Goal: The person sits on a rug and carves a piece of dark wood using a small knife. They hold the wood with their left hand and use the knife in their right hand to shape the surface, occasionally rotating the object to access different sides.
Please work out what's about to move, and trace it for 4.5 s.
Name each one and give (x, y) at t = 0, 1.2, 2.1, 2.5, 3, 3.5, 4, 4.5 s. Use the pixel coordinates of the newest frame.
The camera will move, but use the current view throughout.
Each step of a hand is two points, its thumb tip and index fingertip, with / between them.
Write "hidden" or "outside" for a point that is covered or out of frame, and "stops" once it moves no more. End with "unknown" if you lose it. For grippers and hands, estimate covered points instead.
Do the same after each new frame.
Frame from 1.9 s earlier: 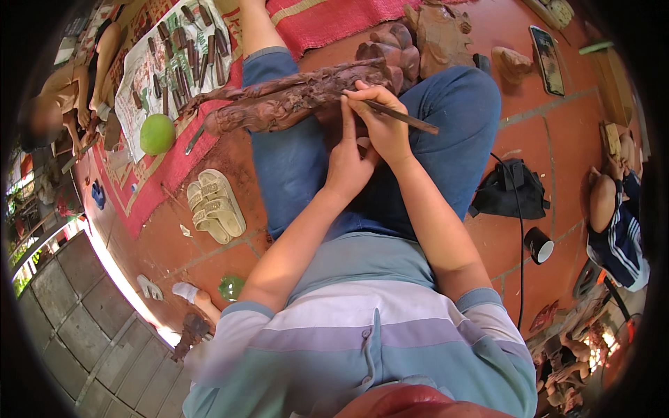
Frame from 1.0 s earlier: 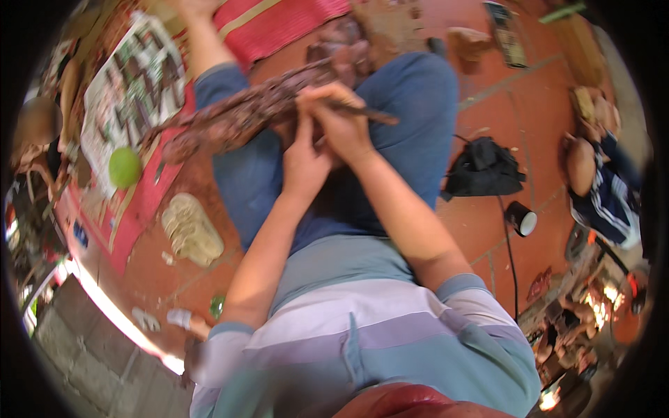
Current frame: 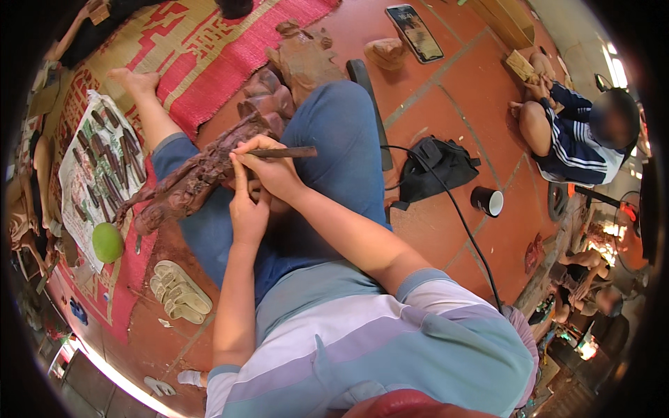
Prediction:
flat metal carving knife: (278, 153) (272, 153) (274, 154) (276, 141) (269, 145) (277, 128) (273, 131) (261, 132)
right hand: (236, 156)/(238, 155) (235, 161)/(236, 157) (235, 159)/(235, 157) (237, 153)/(235, 149) (232, 152)/(234, 149) (237, 143)/(238, 140) (235, 150)/(237, 146) (227, 152)/(231, 148)

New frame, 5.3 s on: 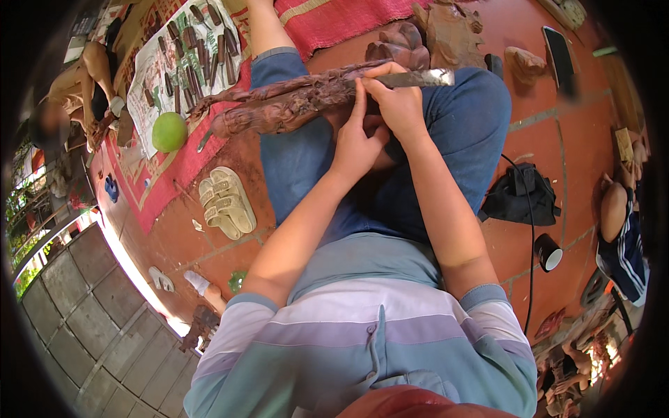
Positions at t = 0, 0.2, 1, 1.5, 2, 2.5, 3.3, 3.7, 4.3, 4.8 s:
flat metal carving knife: (409, 79) (399, 91) (399, 107) (357, 158) (368, 157) (362, 139) (335, 127) (342, 133) (331, 150) (344, 147)
left hand: (386, 134)/(348, 85) (385, 134)/(344, 88) (335, 122)/(352, 112) (304, 105)/(319, 100) (331, 110)/(358, 104) (326, 102)/(359, 91) (320, 99)/(344, 100) (320, 96)/(348, 98) (318, 100)/(343, 104) (321, 96)/(349, 95)
right hand: (362, 81)/(363, 78) (357, 87)/(359, 84) (352, 104)/(361, 98) (340, 153)/(337, 140) (355, 159)/(357, 154) (354, 139)/(352, 133) (338, 148)/(335, 146) (338, 147)/(338, 147) (335, 148)/(332, 143) (341, 141)/(339, 135)

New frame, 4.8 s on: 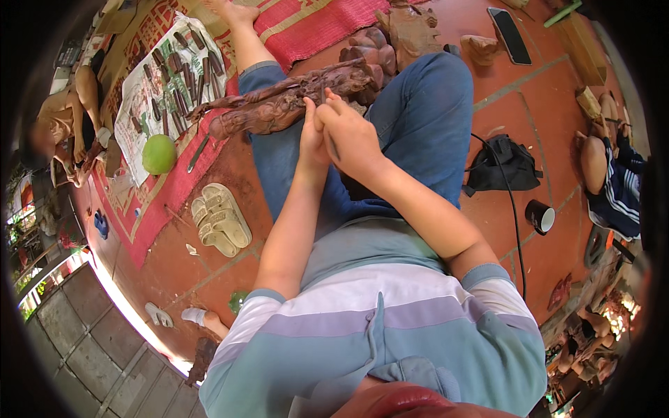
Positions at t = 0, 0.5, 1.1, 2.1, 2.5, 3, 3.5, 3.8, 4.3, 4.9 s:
flat metal carving knife: (330, 136) (331, 133) (324, 141) (318, 122) (349, 80) (402, 72) (390, 55) stops
left hand: (303, 100)/(328, 95) (305, 97)/(329, 97) (302, 101)/(325, 98) (300, 104)/(323, 100) (311, 119)/(327, 114) (259, 205)/(247, 191) (114, 302)/(101, 305) (174, 234)/(166, 225) (324, 191)/(277, 162) (324, 189)/(276, 160)
right hand: (327, 131)/(325, 124) (323, 132)/(323, 125) (324, 141)/(317, 128) (315, 144)/(311, 123) (343, 80)/(343, 75) (380, 60)/(380, 58) (372, 49)/(373, 47) (371, 49)/(371, 47) (372, 51)/(373, 48) (375, 50)/(376, 32)

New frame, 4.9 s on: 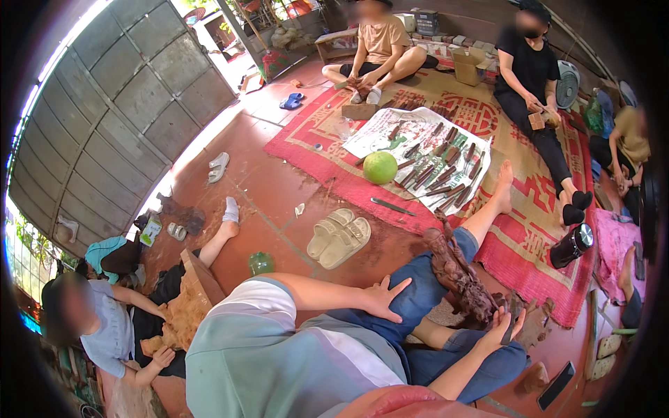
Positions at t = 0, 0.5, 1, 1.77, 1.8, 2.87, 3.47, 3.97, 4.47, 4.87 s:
left hand: (398, 322)/(409, 279) (398, 323)/(409, 278) (399, 322)/(409, 279) (398, 318)/(418, 297) (400, 318)/(419, 300) (275, 276)/(301, 354) (462, 359)/(485, 368) unknown

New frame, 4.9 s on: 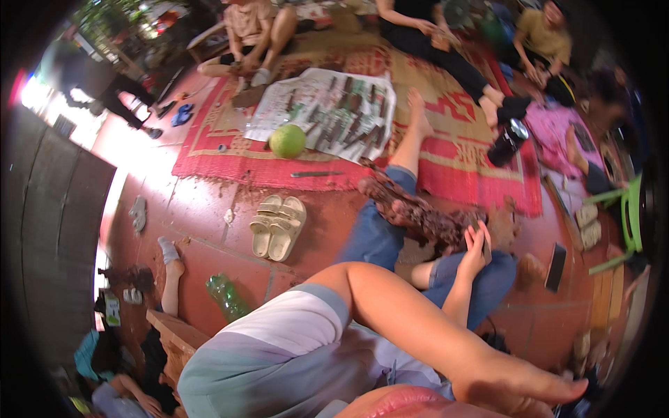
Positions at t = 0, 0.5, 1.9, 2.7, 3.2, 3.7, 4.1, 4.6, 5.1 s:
flat metal carving knife: hidden (458, 254) (440, 238) (446, 226) (439, 231) (439, 229) stops
right hand: (482, 230)/(479, 222) (454, 243)/(456, 239) (437, 226)/(439, 220) (439, 219)/(441, 216) stops

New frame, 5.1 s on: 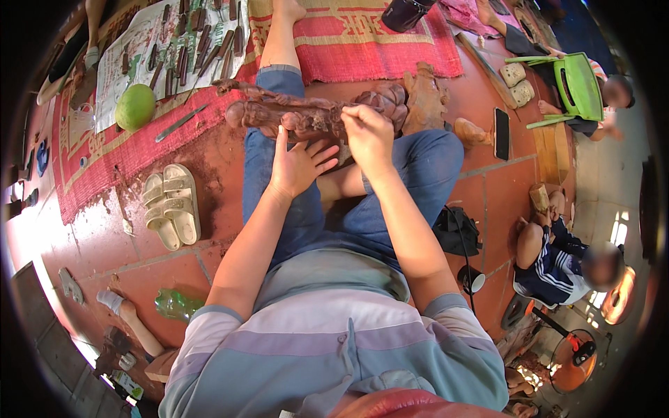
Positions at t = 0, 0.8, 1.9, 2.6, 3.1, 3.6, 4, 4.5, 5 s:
flat metal carving knife: (356, 120) (371, 123) (358, 121) (363, 113) (356, 126) (353, 130) (375, 108) (382, 104) (363, 107)

